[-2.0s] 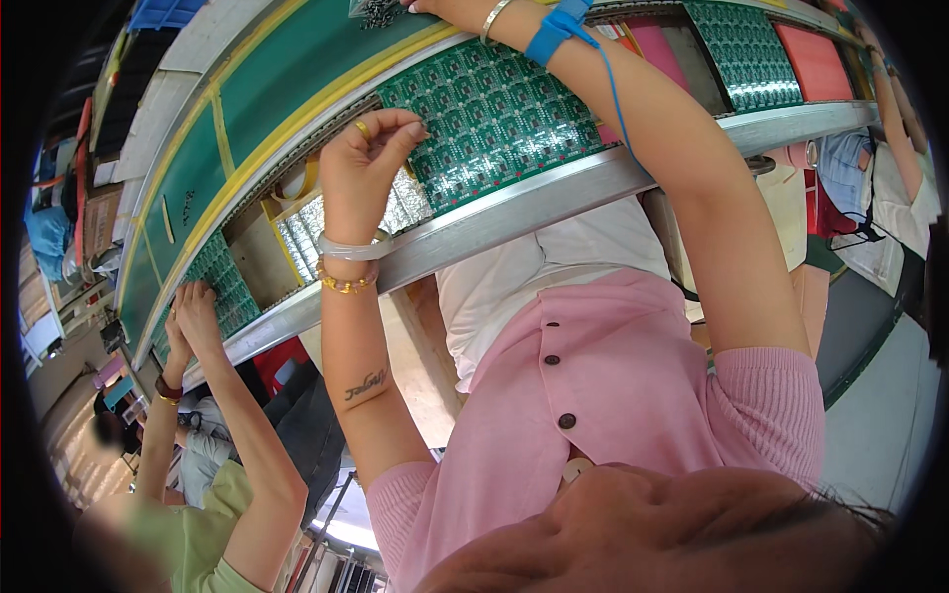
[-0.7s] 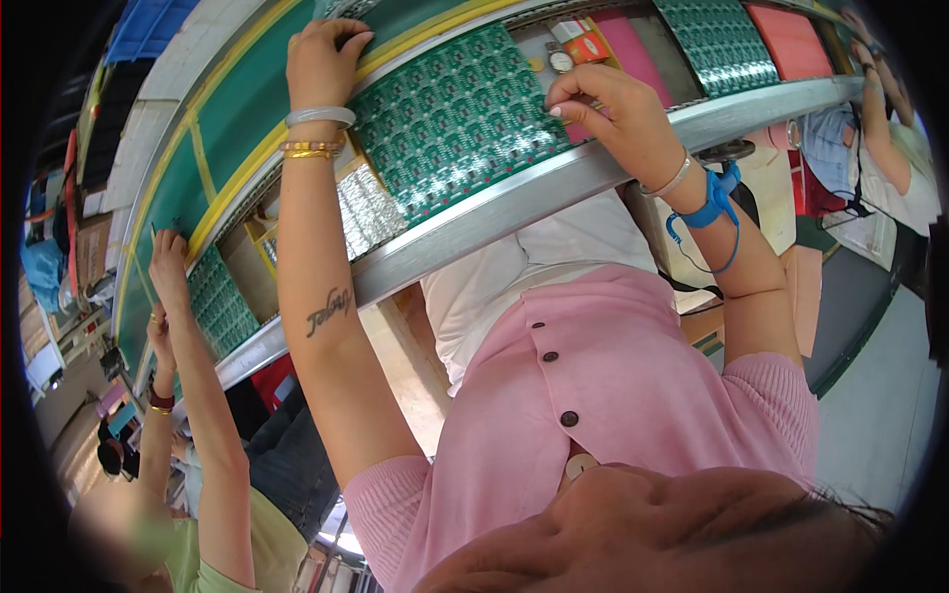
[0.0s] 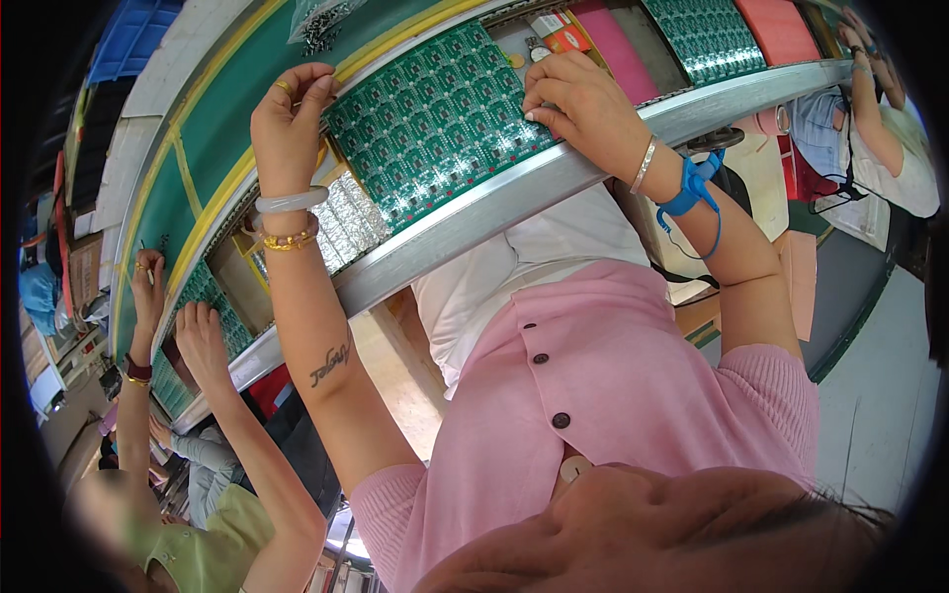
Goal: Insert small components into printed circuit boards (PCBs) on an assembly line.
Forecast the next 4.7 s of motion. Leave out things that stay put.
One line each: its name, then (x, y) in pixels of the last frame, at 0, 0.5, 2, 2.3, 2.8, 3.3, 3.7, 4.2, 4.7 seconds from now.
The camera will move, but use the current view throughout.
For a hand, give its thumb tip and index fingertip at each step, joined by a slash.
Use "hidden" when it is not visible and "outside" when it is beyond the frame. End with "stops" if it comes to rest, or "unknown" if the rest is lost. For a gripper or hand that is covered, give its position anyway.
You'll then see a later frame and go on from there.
left hand: (326, 78)/(330, 70) (360, 190)/(358, 181) (381, 202)/(379, 195) (381, 203)/(377, 196) (343, 139)/(333, 132) (304, 57)/(298, 54) (305, 108)/(305, 99) (337, 140)/(339, 131) (376, 204)/(372, 196)
right hand: (534, 118)/(536, 108) (362, 33)/(365, 28) (387, 35)/(387, 32) (384, 37)/(387, 33) (427, 88)/(420, 74) (529, 126)/(531, 117) (517, 122)/(520, 115) (495, 94)/(484, 79) (332, 48)/(339, 38)

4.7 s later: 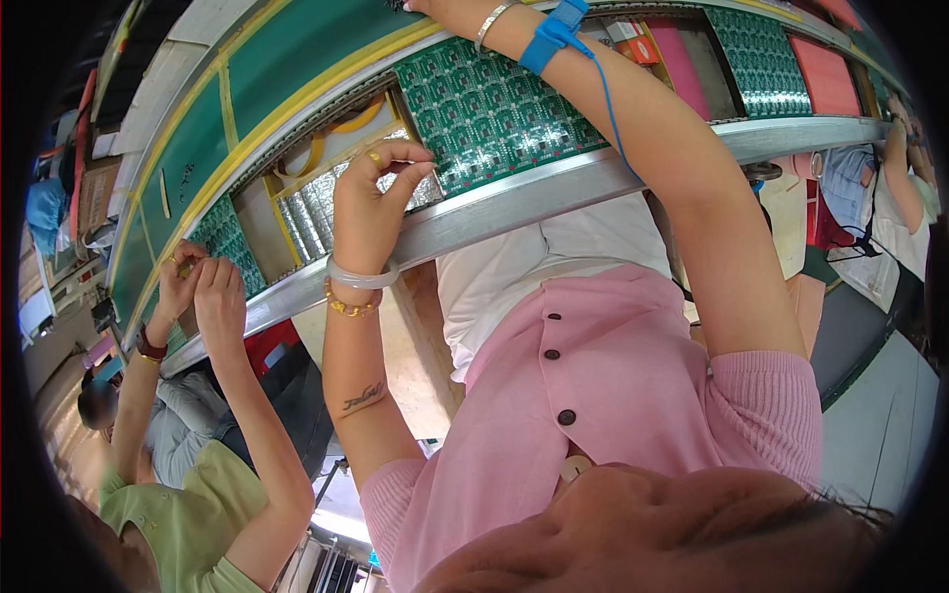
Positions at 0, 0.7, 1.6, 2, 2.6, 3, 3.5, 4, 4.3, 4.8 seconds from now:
right hand: (408, 6)/outside outside (580, 118)/(584, 108) (570, 118)/(573, 112) (569, 127)/(574, 119) (577, 127)/(582, 120) (571, 126)/(575, 120) (558, 35)/(556, 22) outside (418, 3)/outside

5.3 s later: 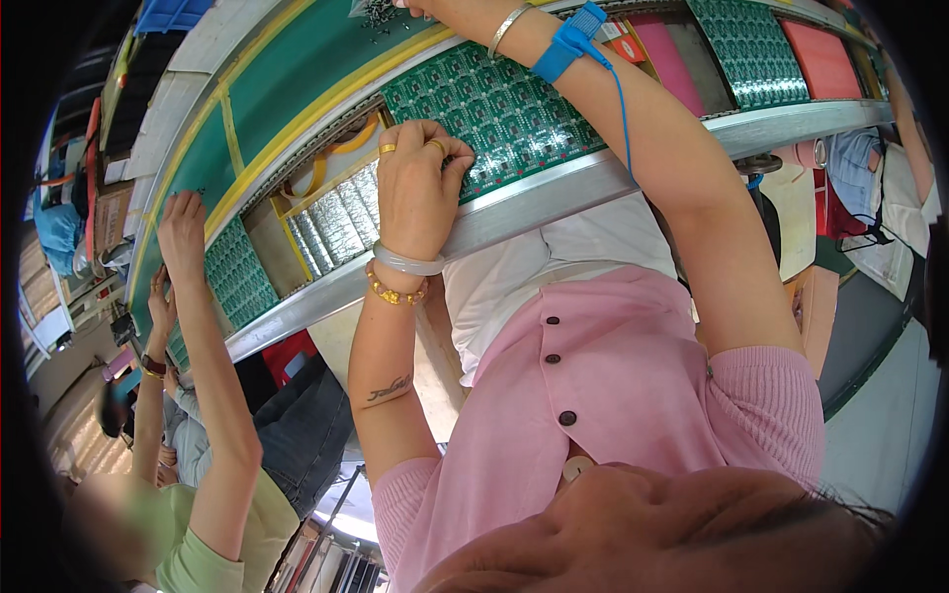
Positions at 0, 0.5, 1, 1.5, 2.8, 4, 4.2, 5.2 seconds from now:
green circuit board panel: (492, 116) (492, 116) (492, 116) (492, 116) (492, 116) (492, 116) (492, 116) (827, 96)
left hand: (469, 162)/(465, 153) (471, 160)/(469, 152) (467, 156)/(463, 147) (375, 36)/(372, 30) (482, 146)/(483, 135) (440, 174)/(429, 130) (204, 255)/(204, 228) (185, 324)/(184, 321)
right hand: (409, 2)/(413, 2) (415, 5)/outside outside (538, 118)/(531, 113) (550, 179)/(547, 169) (497, 257)/(487, 244) (417, 287)/(389, 246) (768, 99)/(771, 81)

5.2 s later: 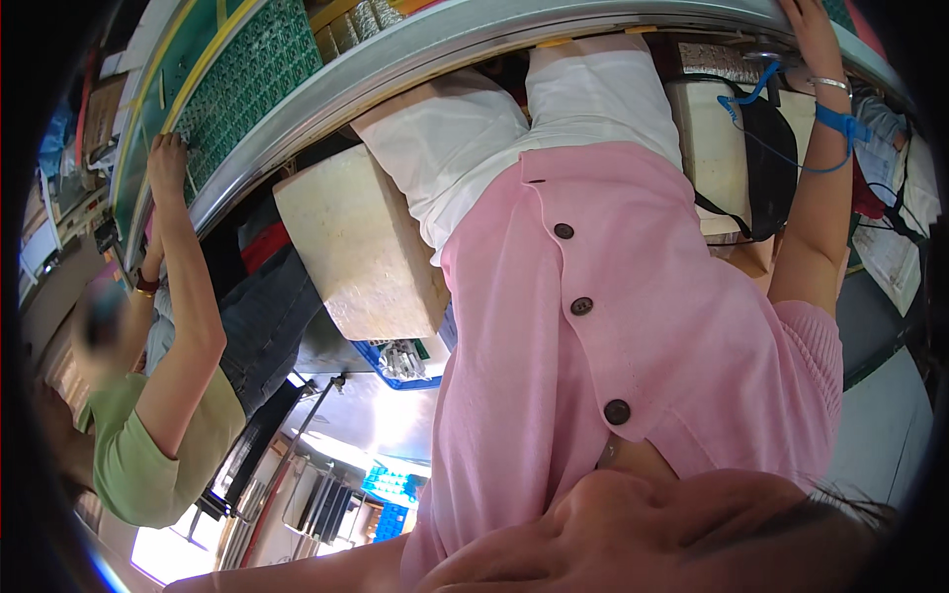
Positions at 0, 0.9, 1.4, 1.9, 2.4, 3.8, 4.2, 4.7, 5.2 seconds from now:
green circuit board panel: (245, 86) (245, 86) outside outside stops
left hand: (153, 217)/(152, 215) (236, 158)/(217, 148) (362, 72)/(330, 41) outside outside outside outside outside outside

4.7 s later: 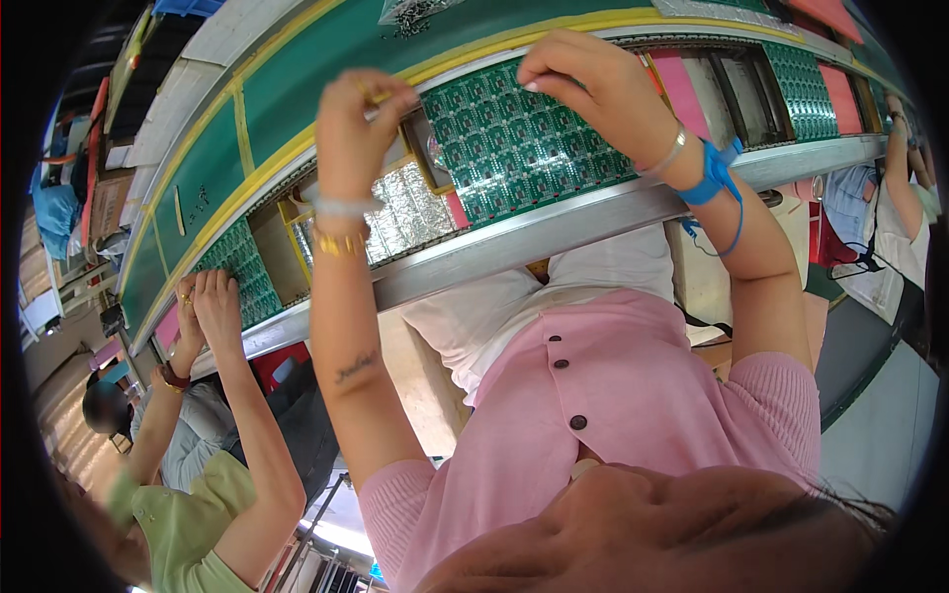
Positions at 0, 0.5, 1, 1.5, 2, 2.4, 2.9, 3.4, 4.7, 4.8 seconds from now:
left hand: (411, 98)/(404, 89) (377, 46)/(373, 41) (383, 100)/(389, 95) (416, 128)/(420, 119) (461, 171)/(458, 162) (469, 165)/(465, 155) (413, 90)/(405, 83) (390, 58)/(386, 53) (468, 153)/(464, 143) (478, 157)/(475, 147)
right hand: (535, 84)/(531, 74) (602, 129)/(605, 119) (592, 130)/(595, 123) (549, 83)/(546, 70) (420, 34)/(426, 31) (404, 33)/(412, 30) (465, 29)/(470, 21) (560, 129)/(564, 120) (438, 30)/(450, 25) (442, 26)/(452, 23)

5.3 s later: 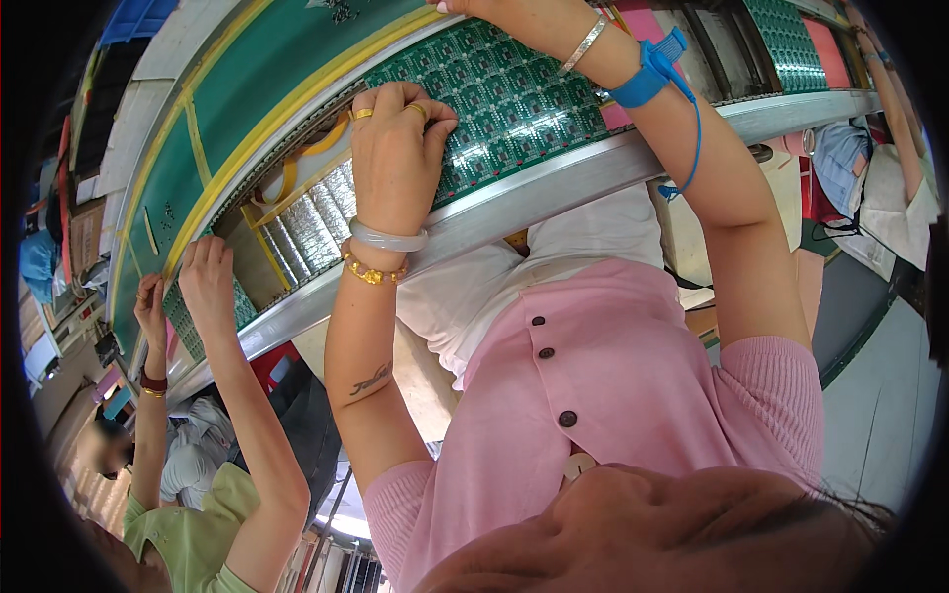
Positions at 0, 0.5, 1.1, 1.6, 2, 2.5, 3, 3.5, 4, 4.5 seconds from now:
left hand: (450, 126)/(445, 117) (409, 95)/(404, 86) (345, 16)/(342, 11) (412, 92)/(414, 79) (469, 115)/(466, 103) (472, 114)/(470, 105) (364, 25)/(355, 22) (371, 93)/(372, 83) (413, 189)/(414, 178) (418, 177)/(416, 169)
right hand: (444, 4)/outside (483, 48)/(482, 33) (524, 94)/(526, 88) (518, 95)/(511, 89) (515, 92)/(515, 76) (533, 88)/(535, 73) outside (457, 36)/(446, 29) (569, 59)/(556, 51) (575, 65)/(562, 57)

